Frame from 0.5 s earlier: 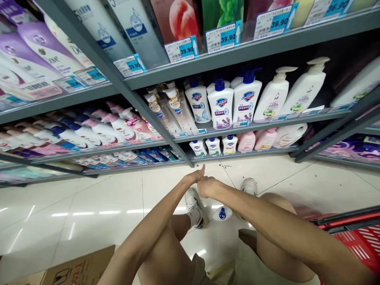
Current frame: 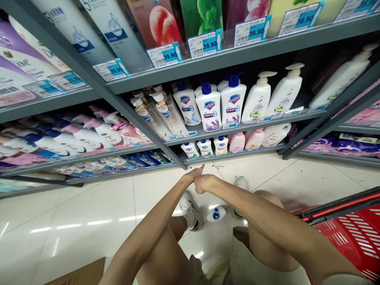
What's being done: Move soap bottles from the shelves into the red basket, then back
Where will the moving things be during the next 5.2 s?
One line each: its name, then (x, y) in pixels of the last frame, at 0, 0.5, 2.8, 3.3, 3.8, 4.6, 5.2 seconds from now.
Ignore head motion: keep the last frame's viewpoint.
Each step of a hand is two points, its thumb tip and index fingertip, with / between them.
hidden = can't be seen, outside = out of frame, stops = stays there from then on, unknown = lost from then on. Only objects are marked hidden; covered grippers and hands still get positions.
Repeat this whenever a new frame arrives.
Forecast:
right hand: (201, 192)/(199, 190) (209, 179)/(207, 176) (206, 176)/(204, 174) (207, 173)/(208, 170) (219, 162)/(221, 161) stops

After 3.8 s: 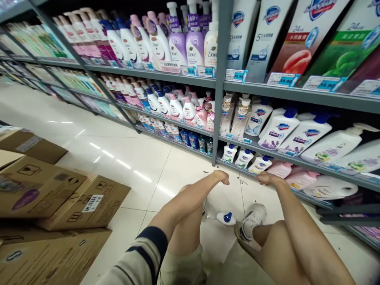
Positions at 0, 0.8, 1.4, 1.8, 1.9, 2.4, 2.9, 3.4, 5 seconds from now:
left hand: (222, 185)/(223, 181) (233, 186)/(232, 182) (229, 186)/(233, 183) (229, 188)/(234, 184) (229, 188)/(234, 184) (225, 186)/(227, 182) (231, 186)/(228, 182) stops

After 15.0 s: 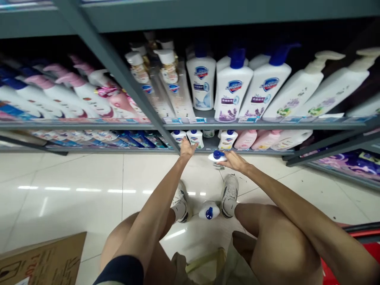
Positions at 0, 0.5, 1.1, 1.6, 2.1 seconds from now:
white soap bottle with blue pump and green label: (195, 139) (201, 136) (204, 136) (216, 136) (211, 136)
white soap bottle with blue pump: (218, 158) (216, 161) (215, 167) (215, 166) (199, 145)
left hand: (197, 142)/(187, 136) (202, 138)/(191, 129) (208, 135)/(192, 129) (219, 136)/(208, 129) (184, 170)/(182, 168)
right hand: (217, 162)/(219, 152) (217, 167)/(216, 157) (216, 173)/(214, 164) (216, 171)/(214, 163) (200, 149)/(198, 139)

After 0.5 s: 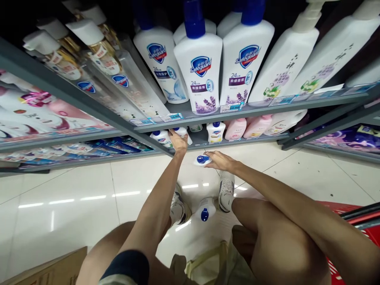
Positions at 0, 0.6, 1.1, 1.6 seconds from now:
white soap bottle with blue pump and green label: (181, 135) (185, 134) (199, 132) (193, 133)
white soap bottle with blue pump: (204, 160) (204, 166) (204, 164) (182, 145)
left hand: (187, 135)/(172, 127) (192, 131)/(173, 127) (205, 130)/(192, 124) (171, 174)/(169, 172)
right hand: (205, 167)/(203, 155) (205, 172)/(203, 163) (205, 171)/(203, 161) (183, 149)/(180, 138)

